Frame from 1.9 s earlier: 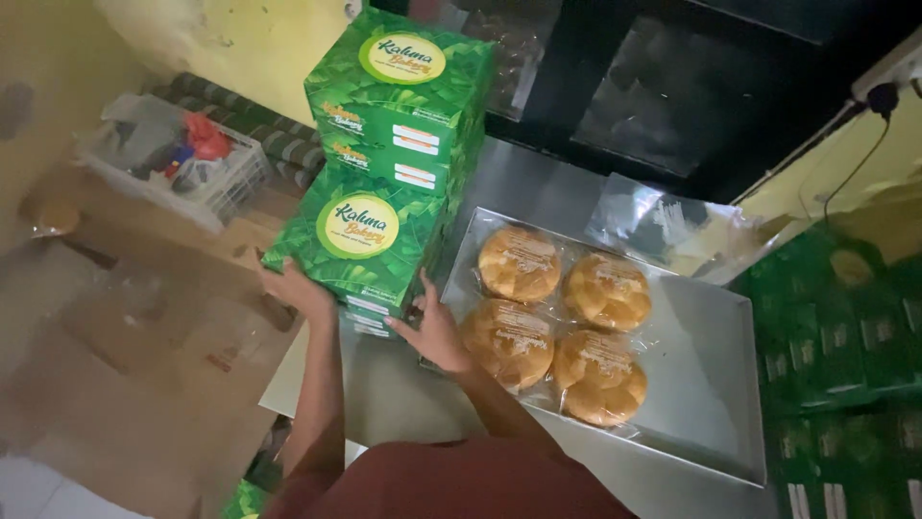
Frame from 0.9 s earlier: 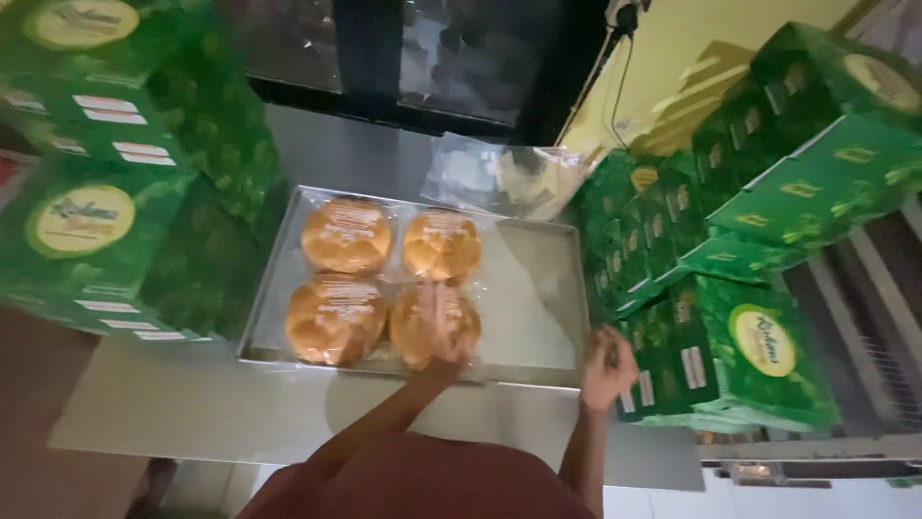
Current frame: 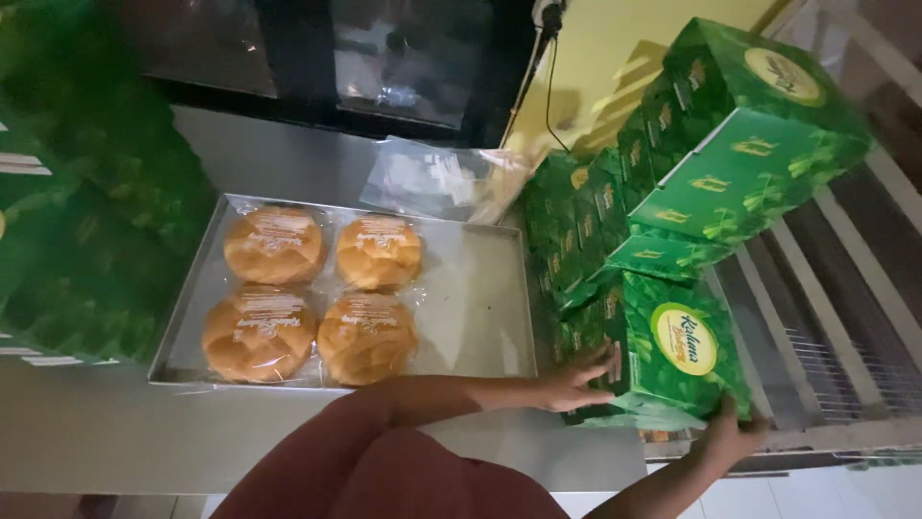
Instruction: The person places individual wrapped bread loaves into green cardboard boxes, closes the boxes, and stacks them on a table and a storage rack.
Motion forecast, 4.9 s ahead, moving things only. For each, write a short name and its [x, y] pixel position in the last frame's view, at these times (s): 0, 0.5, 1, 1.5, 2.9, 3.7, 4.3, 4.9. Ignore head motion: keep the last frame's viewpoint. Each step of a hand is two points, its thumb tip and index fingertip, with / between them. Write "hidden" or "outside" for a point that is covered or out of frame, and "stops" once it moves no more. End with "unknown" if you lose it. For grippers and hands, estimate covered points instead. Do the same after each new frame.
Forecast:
green bakery box: [677, 343] [580, 339] [450, 332] [454, 311] [527, 406] [460, 372] [474, 339] [463, 333]
left hand: [611, 403]/[620, 349] [506, 341]/[503, 311] [403, 348]/[402, 343] [410, 347]/[412, 342] [390, 380]/[383, 294] [432, 355]/[438, 311] [437, 359]/[438, 344] [433, 320]/[428, 321]
right hand: [727, 393]/[748, 397] [628, 413]/[645, 401] [461, 398]/[496, 358] [440, 397]/[444, 368] [650, 484]/[669, 429] [530, 388]/[540, 353] [549, 330]/[529, 323] [459, 351]/[454, 317]

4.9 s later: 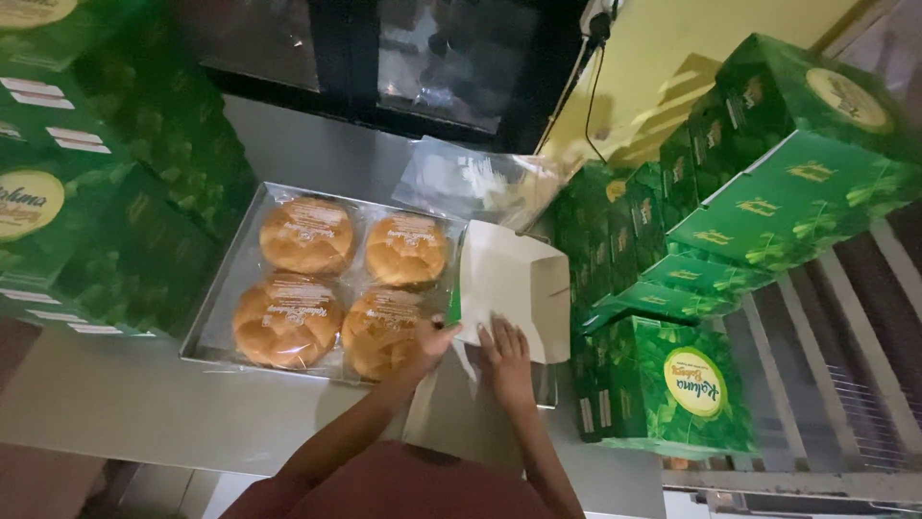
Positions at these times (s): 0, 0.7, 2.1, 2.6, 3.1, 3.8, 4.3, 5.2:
green bakery box: [497, 346] [506, 320] [541, 306] stops
wrapped round bread loaf: [383, 333] [383, 333] [408, 335] [418, 337] [428, 346] [457, 364] [443, 399] [427, 349]
left hand: [459, 326]/[454, 326] [487, 307]/[493, 285] [394, 295]/[376, 284] [378, 293]/[379, 294] [372, 309]/[375, 315] [387, 314]/[388, 294] [447, 372]/[452, 362] [362, 299]/[385, 308]
right hand: [485, 360]/[483, 326] [518, 298]/[515, 296] [435, 304]/[453, 293] [471, 299]/[468, 306] [503, 332]/[496, 336] [561, 357]/[549, 353] [470, 381]/[468, 367] [513, 338]/[513, 325]

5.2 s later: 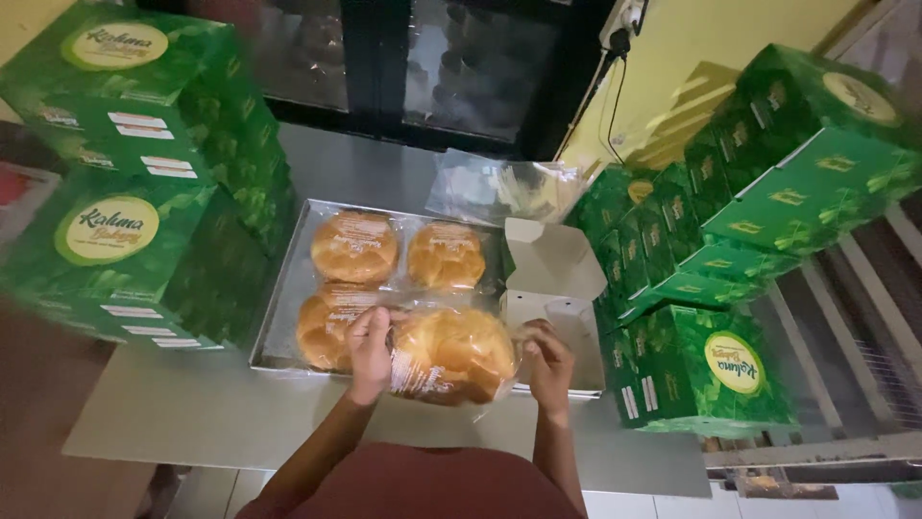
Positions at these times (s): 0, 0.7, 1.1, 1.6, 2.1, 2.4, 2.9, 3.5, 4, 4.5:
wrapped round bread loaf: [451, 355] [468, 370] [474, 364] [469, 368] [463, 348] [476, 368] [497, 391] [516, 365] [517, 355] [509, 355]
left hand: [381, 311]/[403, 319] [384, 317]/[398, 321] [435, 321]/[403, 292] [448, 336]/[450, 330] [403, 326]/[408, 328] [413, 331]/[416, 334] [425, 332]/[434, 350] [451, 314]/[456, 312] [482, 296]/[485, 312] [440, 309]/[481, 320]
right hand: [529, 341]/[528, 328] [557, 330]/[546, 342] [518, 347]/[515, 344] [549, 346]/[547, 329] [536, 356]/[547, 333] [577, 345]/[567, 354] [597, 358]/[582, 358] [632, 327]/[611, 333] [619, 323]/[578, 305] [563, 360]/[538, 349]

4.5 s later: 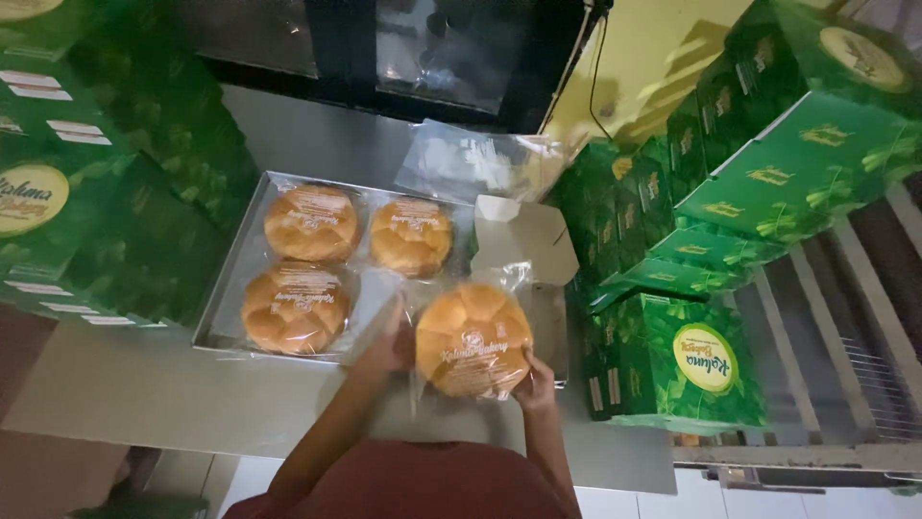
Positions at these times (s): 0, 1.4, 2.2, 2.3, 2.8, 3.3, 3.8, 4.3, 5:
green bakery box: [526, 280] [526, 280] [526, 280] [526, 280] [514, 303] [512, 306] [521, 330] [511, 322] [506, 326]
wrapped round bread loaf: [473, 342] [517, 335] [515, 335] [515, 336] [506, 337] [506, 337] [506, 369] hidden hidden
left hand: [400, 292]/[444, 305] [508, 365]/[487, 312] [515, 378]/[514, 324] [514, 375]/[512, 327] [478, 250]/[467, 278] [457, 286]/[458, 264] [443, 315]/[454, 296] [445, 288]/[459, 297] [468, 291]/[476, 301]
right hand: [532, 349]/[508, 337] [533, 333]/[558, 311] [528, 335]/[551, 322] [530, 336]/[554, 325] [553, 285]/[561, 275] [561, 305]/[565, 297] [564, 325]/[562, 322] [581, 334]/[556, 327] [567, 320]/[551, 320]

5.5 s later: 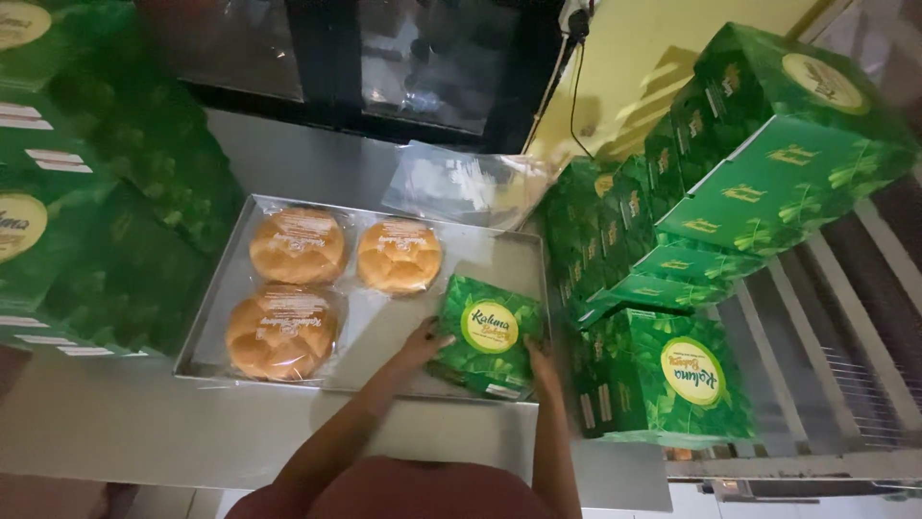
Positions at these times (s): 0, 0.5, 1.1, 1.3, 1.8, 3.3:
green bakery box: [487, 334] [488, 328] [509, 328] [516, 330] [488, 313] [61, 243]
left hand: [454, 337]/[442, 317] [459, 342]/[437, 324] [479, 363]/[462, 316] [477, 366]/[468, 315] [448, 334]/[435, 305] outside
right hand: [527, 336]/[542, 326] [524, 324]/[544, 316] [547, 331]/[545, 330] [559, 337]/[544, 333] [529, 338]/[516, 323] [148, 285]/[187, 248]

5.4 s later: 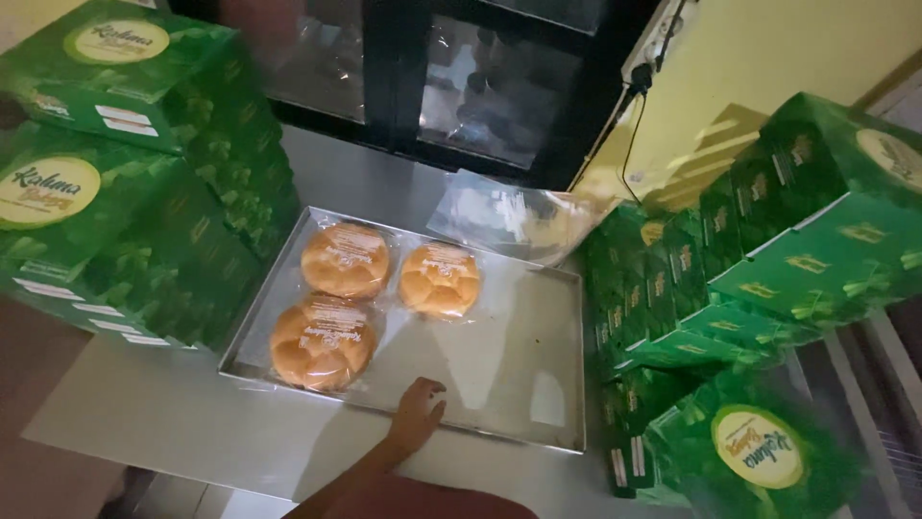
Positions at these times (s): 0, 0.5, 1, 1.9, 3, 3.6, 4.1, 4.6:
green bakery box: hidden [562, 399] [443, 352] [430, 386] [439, 390] [507, 371] [497, 375] [512, 349]
left hand: [444, 404]/[442, 389] [467, 424]/[479, 393] [398, 360]/[405, 355] [415, 393]/[410, 357] [421, 399]/[418, 366] [390, 399]/[390, 369] [394, 377]/[381, 347] [397, 362]/[393, 347]

